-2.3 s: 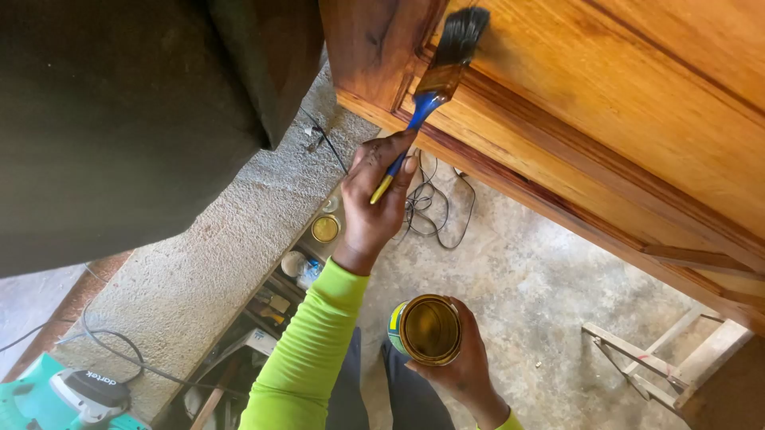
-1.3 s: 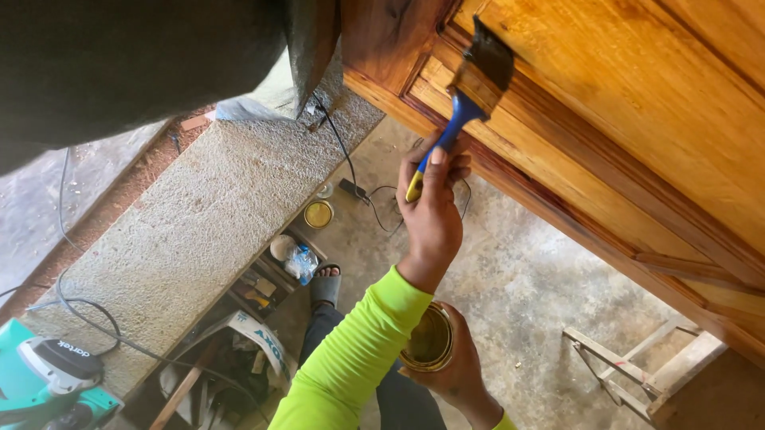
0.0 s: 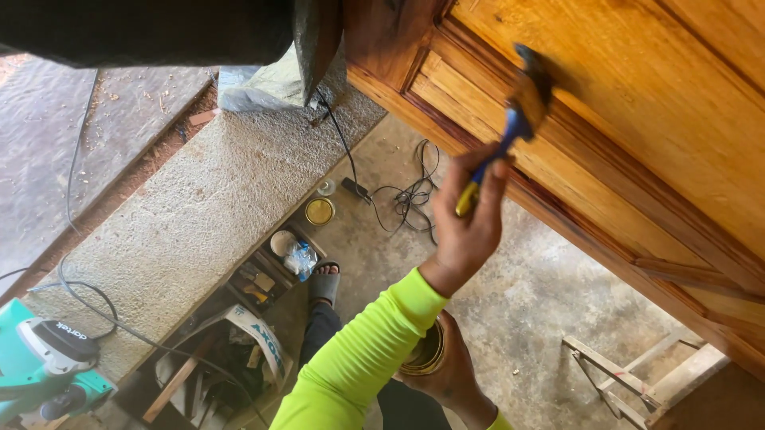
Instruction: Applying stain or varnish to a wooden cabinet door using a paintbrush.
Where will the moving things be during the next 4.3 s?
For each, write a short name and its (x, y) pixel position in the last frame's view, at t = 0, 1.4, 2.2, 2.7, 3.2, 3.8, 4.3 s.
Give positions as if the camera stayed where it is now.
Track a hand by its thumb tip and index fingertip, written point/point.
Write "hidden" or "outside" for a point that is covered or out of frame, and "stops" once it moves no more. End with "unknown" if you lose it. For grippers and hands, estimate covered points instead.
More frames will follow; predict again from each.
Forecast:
paintbrush with blue and yellow handle: (516, 122) (462, 88) (532, 164) (411, 79) (420, 84) (398, 34) (421, 50)
open tin of varnish: (424, 348) (413, 344) (420, 353) (393, 346) (354, 329) (336, 315) (334, 314)
left hand: (502, 168)/(499, 156) (440, 111)/(442, 94) (507, 199)/(513, 179) (420, 124)/(417, 99) (421, 133)/(422, 101) (376, 108)/(372, 74) (398, 120)/(395, 90)
right hand: (392, 372)/(431, 302) (396, 379)/(435, 307) (404, 387)/(442, 319) (376, 381)/(417, 311) (334, 363)/(384, 294) (311, 348)/(368, 286) (308, 346)/(369, 285)

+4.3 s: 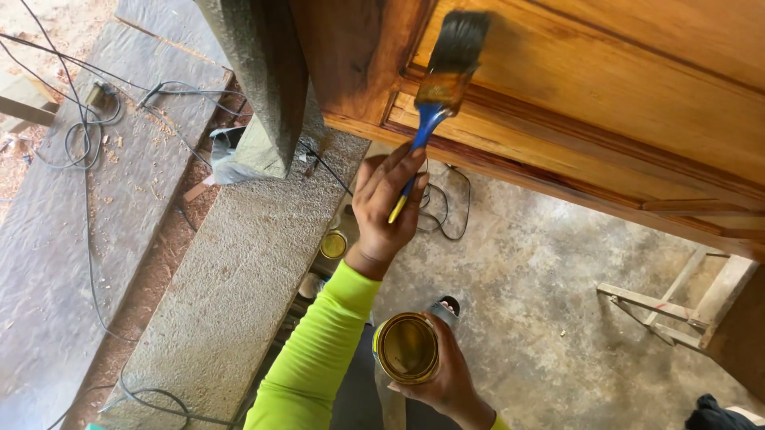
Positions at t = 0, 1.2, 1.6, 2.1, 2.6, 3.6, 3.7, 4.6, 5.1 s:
paintbrush with blue and yellow handle: (432, 113) (515, 108) (469, 158) (521, 165) (536, 142) (453, 153) (382, 212) outside outside
open tin of varnish: (406, 348) (442, 361) (447, 364) (447, 364) (440, 367) (411, 369) (415, 371) outside outside
left hand: (427, 173)/(420, 153) (523, 163)/(524, 143) (472, 221)/(460, 202) (520, 218)/(512, 197) (528, 206)/(542, 178) (441, 217)/(428, 192) (355, 259)/(349, 232) outside outside
right hand: (393, 384)/(428, 312) (436, 400)/(454, 323) (442, 403)/(456, 326) (442, 403)/(456, 326) (434, 405)/(454, 327) (399, 407)/(432, 330) (402, 409)/(434, 330) outside outside

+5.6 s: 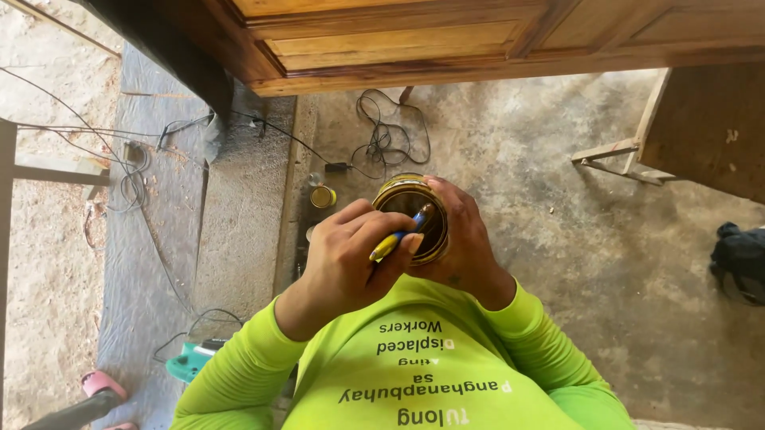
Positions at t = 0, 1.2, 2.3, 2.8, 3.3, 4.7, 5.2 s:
paintbrush with blue and yellow handle: (409, 227) (320, 206) (427, 162) (465, 131) (477, 74) (448, 57) (488, 55)
open tin of varnish: (411, 217) (343, 217) (501, 136) (522, 100) (515, 79) (511, 129) (503, 150)
left hand: (417, 239)/(407, 225) (340, 207)/(325, 206) (376, 167)/(398, 158) (431, 151)/(440, 140) (456, 98)/(456, 88) (453, 84)/(448, 73) (482, 83)/(489, 70)
right hand: (396, 249)/(435, 184) (322, 254)/(355, 178) (482, 182)/(513, 92) (500, 136)/(540, 69) (494, 105)/(533, 54) (496, 152)/(529, 109) (489, 170)/(524, 129)

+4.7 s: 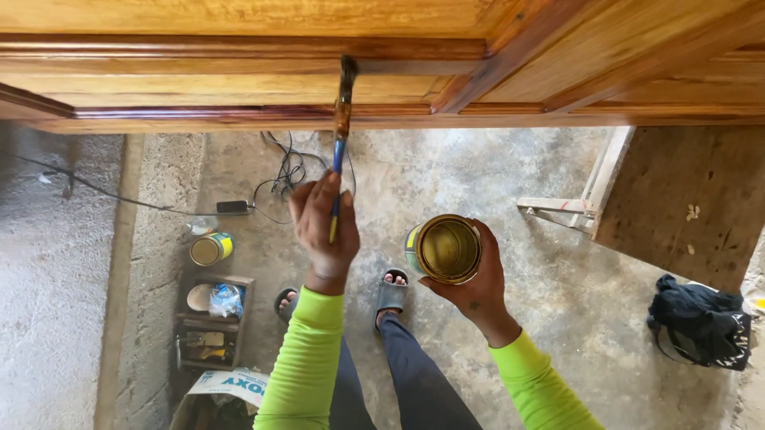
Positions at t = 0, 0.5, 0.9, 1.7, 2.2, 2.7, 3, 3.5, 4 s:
paintbrush with blue and yellow handle: (339, 145) (407, 143) (288, 167) (273, 166) (452, 157) (420, 160) (449, 153) (270, 166) (244, 169)
open tin of varnish: (446, 248) (434, 279) (413, 297) (404, 304) (445, 308) (447, 298) (445, 305) (405, 311) (349, 324)
left hand: (350, 189)/(340, 174) (399, 185)/(409, 172) (314, 206)/(305, 193) (300, 207)/(287, 192) (454, 200)/(455, 184) (428, 202)/(425, 188) (448, 196)/(448, 180) (287, 204)/(272, 193) (265, 212)/(251, 198)
right hand: (424, 278)/(472, 221) (414, 305)/(464, 251) (392, 326)/(439, 270) (385, 332)/(427, 276) (425, 332)/(469, 281) (427, 325)/(472, 272) (426, 331)/(467, 277) (392, 341)/(426, 282) (336, 353)/(369, 292)

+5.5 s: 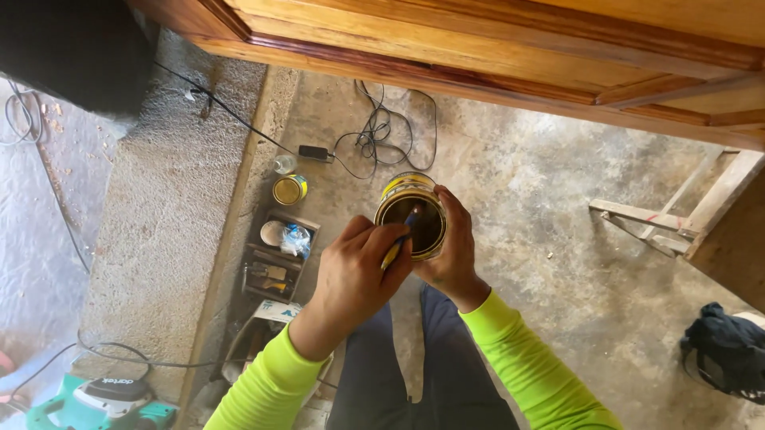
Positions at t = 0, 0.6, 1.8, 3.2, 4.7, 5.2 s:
paintbrush with blue and yellow handle: (406, 227) (402, 219) (365, 246) (332, 85) (297, 93) (205, 89)
open tin of varnish: (411, 217) (412, 217) (400, 218) (386, 209) (408, 262) (421, 269)
left hand: (410, 247)/(404, 230) (413, 222)/(404, 214) (346, 265)/(343, 249) (346, 141)/(324, 120) (311, 140)/(295, 128) (240, 123)/(224, 109)
right hand: (397, 242)/(444, 195) (392, 249)/(442, 192) (383, 251)/(427, 185) (361, 238)/(398, 174) (395, 289)/(428, 232) (409, 298)/(439, 237)

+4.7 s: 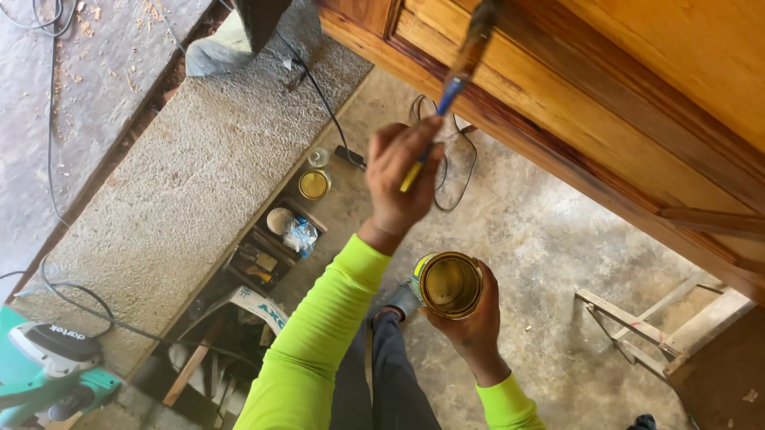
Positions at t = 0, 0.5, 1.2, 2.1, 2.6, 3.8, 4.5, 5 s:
paintbrush with blue and yellow handle: (452, 90) (358, 45) (562, 148) (471, 93) (486, 78) (381, 47) (428, 39) (558, 138)
open tin of varnish: (448, 284) (457, 295) (453, 302) (427, 302) (397, 291) (429, 311) (438, 319) (440, 323)
left hand: (439, 139)/(433, 122) (372, 93)/(364, 73) (534, 188)/(539, 168) (452, 140)/(450, 124) (486, 128)/(488, 99) (397, 91)/(384, 68) (433, 88)/(431, 71) (532, 183)/(537, 162)
right hand: (425, 306)/(480, 262) (434, 319)/(487, 271) (429, 326)/(478, 276) (406, 326)/(454, 276) (375, 314)/(427, 267) (408, 332)/(456, 287) (419, 342)/(464, 295) (421, 346)/(467, 299)

